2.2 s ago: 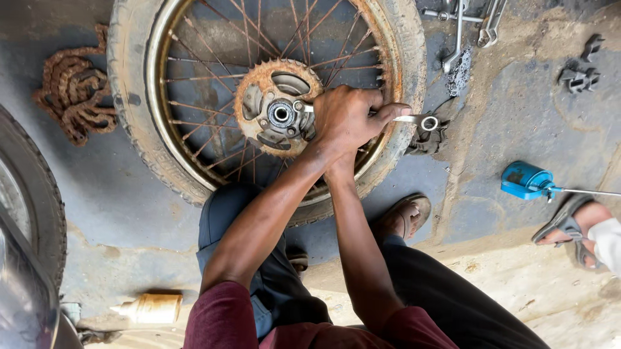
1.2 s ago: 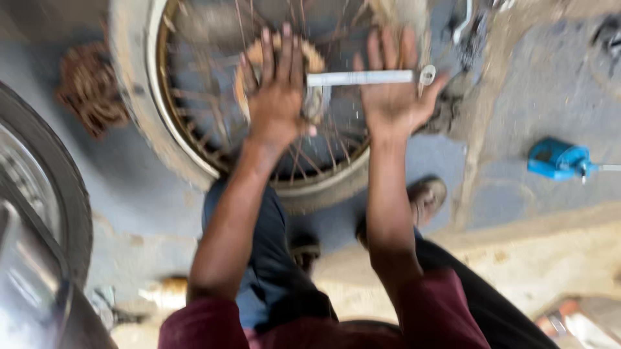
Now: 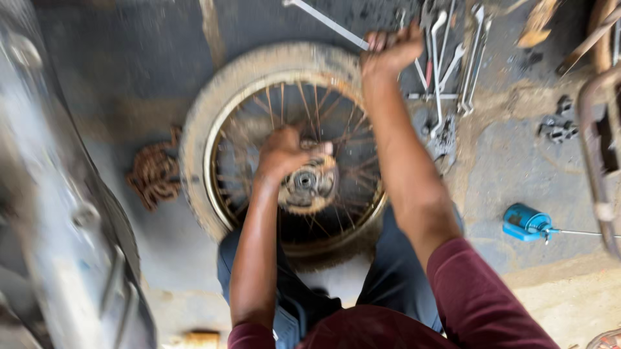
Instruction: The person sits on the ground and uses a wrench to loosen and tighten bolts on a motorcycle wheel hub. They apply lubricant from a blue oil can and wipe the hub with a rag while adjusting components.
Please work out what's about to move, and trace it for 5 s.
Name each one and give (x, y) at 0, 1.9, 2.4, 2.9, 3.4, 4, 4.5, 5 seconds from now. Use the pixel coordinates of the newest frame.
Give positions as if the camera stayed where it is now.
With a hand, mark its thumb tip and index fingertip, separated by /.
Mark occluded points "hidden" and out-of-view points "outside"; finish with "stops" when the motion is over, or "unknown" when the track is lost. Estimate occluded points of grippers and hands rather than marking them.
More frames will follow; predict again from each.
silver double-ended ring wrench: (349, 35) outside (240, 35) (259, 196) (349, 195) (363, 185) stops
metal-handled ball-peen hammer: hidden outside outside (385, 80) (428, 178) hidden hidden hidden
left hand: (333, 154)/(306, 122) outside unknown
right hand: (430, 13)/(406, 38) outside outside unknown

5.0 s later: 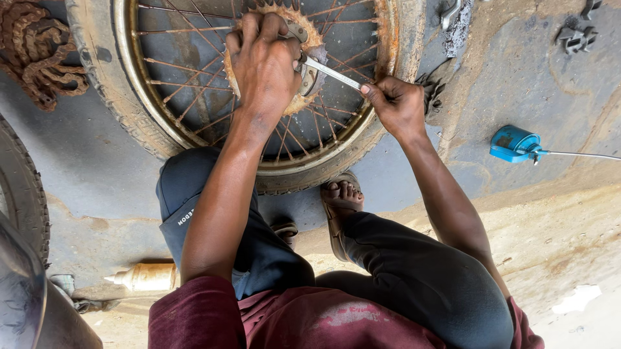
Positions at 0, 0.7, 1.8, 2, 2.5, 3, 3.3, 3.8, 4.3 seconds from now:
silver double-ended ring wrench: (349, 82) (349, 84) (372, 94) (348, 70) (354, 57) (353, 54) (350, 43) (356, 19) (339, 15)
left hand: (295, 70)/(296, 52) (289, 66)/(287, 49) (279, 64)/(281, 59) (279, 61)/(283, 42) (290, 68)/(298, 58) (283, 68)/(286, 51) (279, 59)/(262, 25) (313, 39)/(321, 18) (322, 32)/(298, 16)
right hand: (367, 88)/(377, 105) (377, 75)/(377, 96) (351, 79)/(347, 68) (351, 68)/(344, 51) (363, 69)/(350, 42) (363, 59)/(342, 43) (358, 44)/(341, 32) (413, 57)/(417, 40) (405, 86)/(415, 70)

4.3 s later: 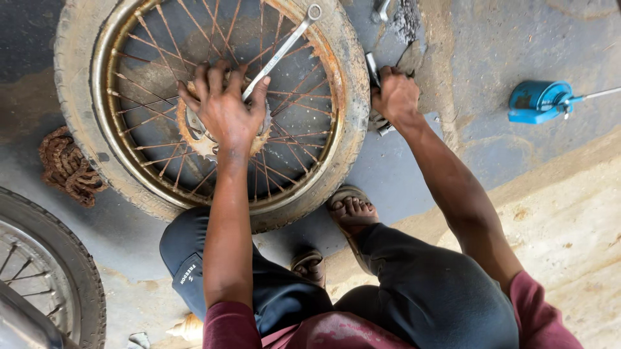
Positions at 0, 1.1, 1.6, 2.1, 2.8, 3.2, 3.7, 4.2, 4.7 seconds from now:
silver double-ended ring wrench: (277, 56) (286, 53) (294, 57) (289, 52) (171, 64) (203, 72) (298, 97) (305, 102) (303, 89)
metal-handled ball-peen hammer: (376, 89) (360, 75) (395, 149) (383, 99) (341, 71) (340, 146) stops
left hand: (264, 77)/(244, 71) (269, 75)/(248, 73) (274, 75)/(231, 62) (276, 73)/(216, 62) (234, 94)/(184, 81) (217, 114)/(180, 85) (251, 117)/(252, 92) (243, 116)/(242, 108) (270, 109)/(254, 94)
right hand: (379, 88)/(384, 69) (393, 101)/(381, 111) (412, 130)/(406, 141) (426, 109)/(416, 120) (375, 96)/(381, 105) (393, 139)/(412, 121) (328, 89)/(324, 88) (333, 92)/(331, 88) (351, 28)/(346, 51)

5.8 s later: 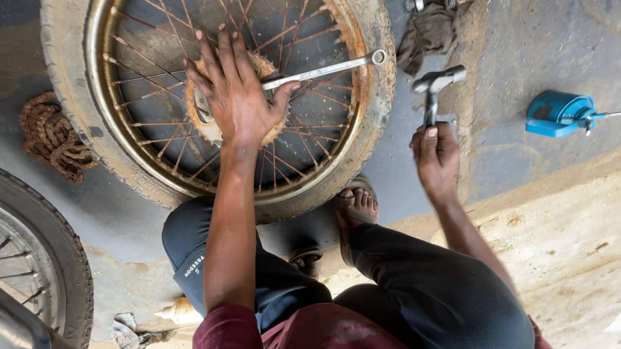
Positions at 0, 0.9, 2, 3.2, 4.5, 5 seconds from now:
silver double-ended ring wrench: (320, 72) (321, 70) (325, 69) (316, 46) (319, 62) (433, 83)
metal-handled ball-peen hammer: (431, 111) (399, 129) (397, 104) (406, 122) (408, 112) (408, 112)
left hand: (297, 80)/(234, 38) (299, 79)/(231, 43) (268, 103)/(254, 94) (276, 102)/(263, 93) (282, 84)/(268, 74) (283, 81)/(262, 48)
right hand: (423, 122)/(417, 128) (402, 141)/(428, 121) (410, 86)/(430, 80) (392, 122)/(403, 126) (372, 31)/(371, 30) (453, 110)/(443, 110)

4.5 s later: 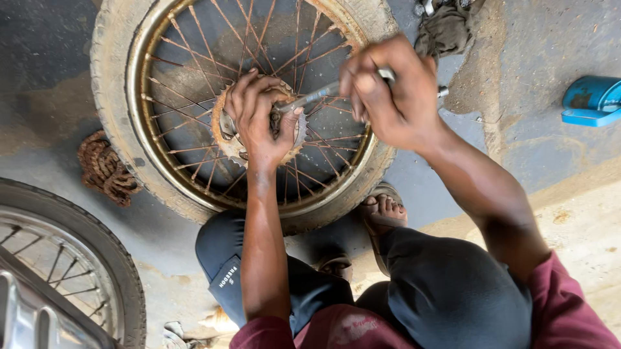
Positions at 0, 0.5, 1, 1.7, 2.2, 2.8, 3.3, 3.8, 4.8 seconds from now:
silver double-ended ring wrench: (330, 91) (453, 84) (440, 72) stops
T-handle socket wrench: hidden hidden hidden hidden hidden outside outside outside (341, 47)
left hand: (300, 104)/(286, 97) (301, 101)/(278, 73) (298, 87)/(256, 55) outside outside outside outside (207, 152)/(143, 134) (223, 149)/(145, 125)
right hand: (379, 52)/(379, 50) (477, 109)/(467, 110) outside outside outside outside outside outside (287, 94)/(280, 97)

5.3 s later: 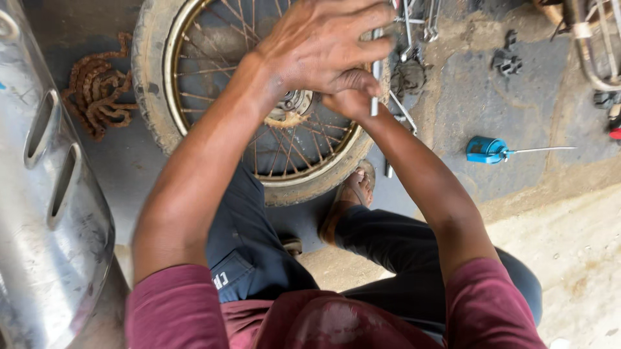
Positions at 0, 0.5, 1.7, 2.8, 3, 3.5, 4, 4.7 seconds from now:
metal-handled ball-peen hammer: (390, 160) (390, 160) (488, 141) (380, 164) (394, 186) (355, 148) (329, 151) (354, 137)
T-handle socket wrench: (376, 60) (372, 74) (355, 68) (350, 74) (352, 73) (334, 56) (307, 47) (336, 55)
left hand: (371, 96)/(380, 49) (359, 85)/(355, 52) (348, 69)/(338, 43) (344, 87)/(344, 47) (348, 86)/(350, 46) (338, 65)/(335, 48) (300, 94)/(327, 67) (338, 75)/(329, 49)
right hand: (323, 95)/(314, 86) (364, 101)/(378, 18) (487, 144)/(483, 141) (429, 177)/(396, 184) (439, 202)/(406, 204) (401, 164)/(374, 160) (353, 164)/(332, 142) (416, 188)/(390, 193)

